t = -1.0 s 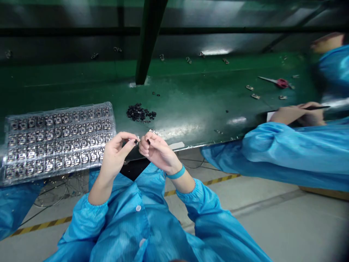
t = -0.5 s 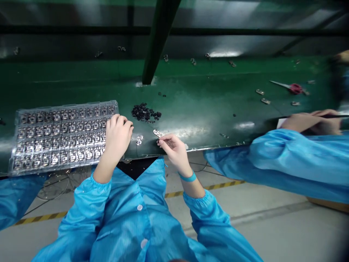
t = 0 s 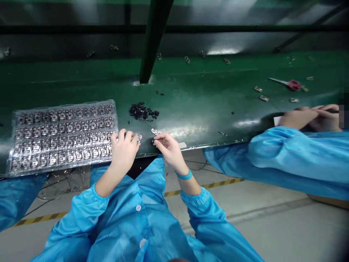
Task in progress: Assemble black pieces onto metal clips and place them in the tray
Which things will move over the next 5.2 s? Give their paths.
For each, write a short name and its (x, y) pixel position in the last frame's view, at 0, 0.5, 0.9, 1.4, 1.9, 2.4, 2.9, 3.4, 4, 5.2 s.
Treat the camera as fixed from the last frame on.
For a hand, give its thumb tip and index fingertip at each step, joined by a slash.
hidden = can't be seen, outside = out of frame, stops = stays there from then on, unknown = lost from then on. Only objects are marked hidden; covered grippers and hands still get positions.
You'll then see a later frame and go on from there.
small silver metal clip: (139, 138) (143, 141) (148, 142) (149, 145) (149, 146) (150, 148) (146, 148) (142, 150) (140, 149) (133, 162)
left hand: (137, 143)/(139, 137) (140, 143)/(143, 142) (145, 143)/(148, 141) (147, 148)/(148, 146) (145, 148)/(147, 145) (150, 150)/(150, 148) (147, 151)/(147, 150) (148, 154)/(144, 151) (143, 150)/(144, 150) (132, 161)/(138, 161)
right hand: (154, 141)/(154, 139) (152, 142)/(153, 140) (152, 141)/(155, 140) (154, 143)/(157, 143) (152, 144)/(155, 142) (159, 142)/(155, 146) (153, 142)/(149, 149) (149, 147)/(147, 151) (145, 147)/(147, 148) unknown

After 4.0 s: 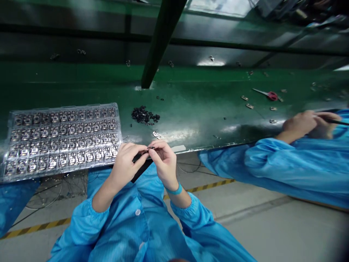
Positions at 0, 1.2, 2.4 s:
small silver metal clip: (149, 150) (144, 163) (72, 123)
left hand: (147, 152)/(148, 152) (136, 163)/(142, 163) (78, 123)/(73, 133)

